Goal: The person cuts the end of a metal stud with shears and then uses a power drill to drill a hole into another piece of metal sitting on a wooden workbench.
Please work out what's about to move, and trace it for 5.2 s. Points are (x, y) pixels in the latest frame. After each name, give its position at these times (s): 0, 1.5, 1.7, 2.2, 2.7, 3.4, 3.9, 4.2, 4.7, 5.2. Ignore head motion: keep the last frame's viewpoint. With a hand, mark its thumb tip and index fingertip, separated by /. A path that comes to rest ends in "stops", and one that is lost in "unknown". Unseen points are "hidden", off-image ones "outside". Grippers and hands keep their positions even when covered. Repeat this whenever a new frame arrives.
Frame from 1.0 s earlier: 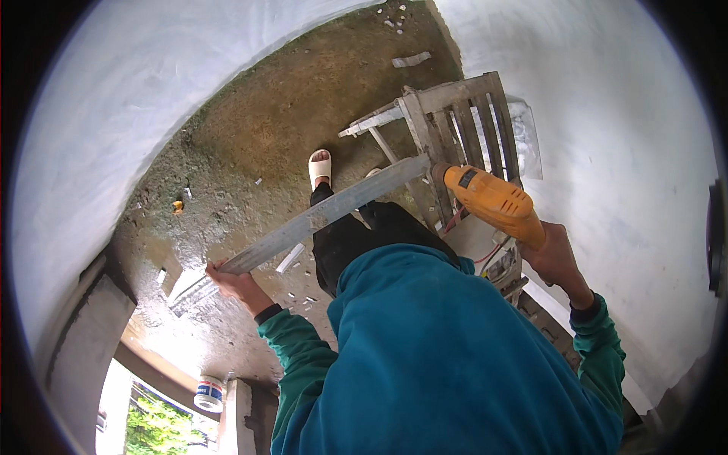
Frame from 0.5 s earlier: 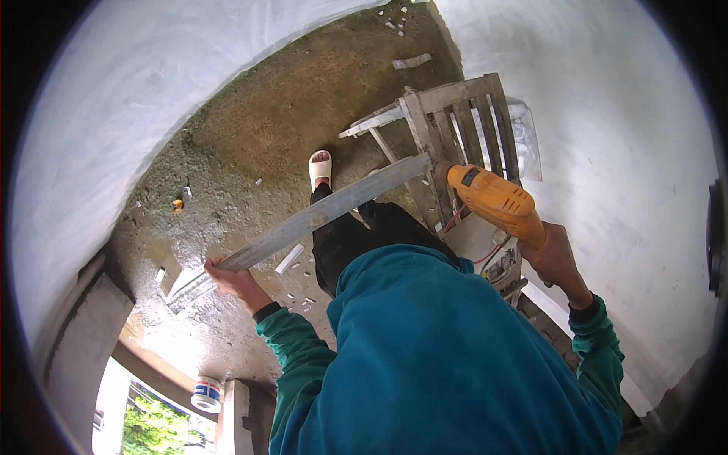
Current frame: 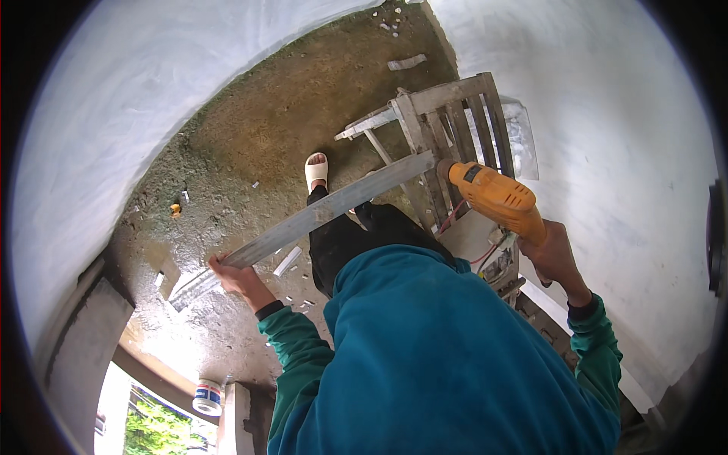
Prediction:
right hand: (522, 239)/(524, 231) (521, 237)/(524, 234) (524, 231)/(526, 230) (526, 230)/(528, 230) (525, 233)/(527, 229) (530, 225)/(531, 225) (530, 224)/(531, 220) (528, 227)/(530, 224) (527, 227)/(529, 222) (529, 232)/(530, 226)

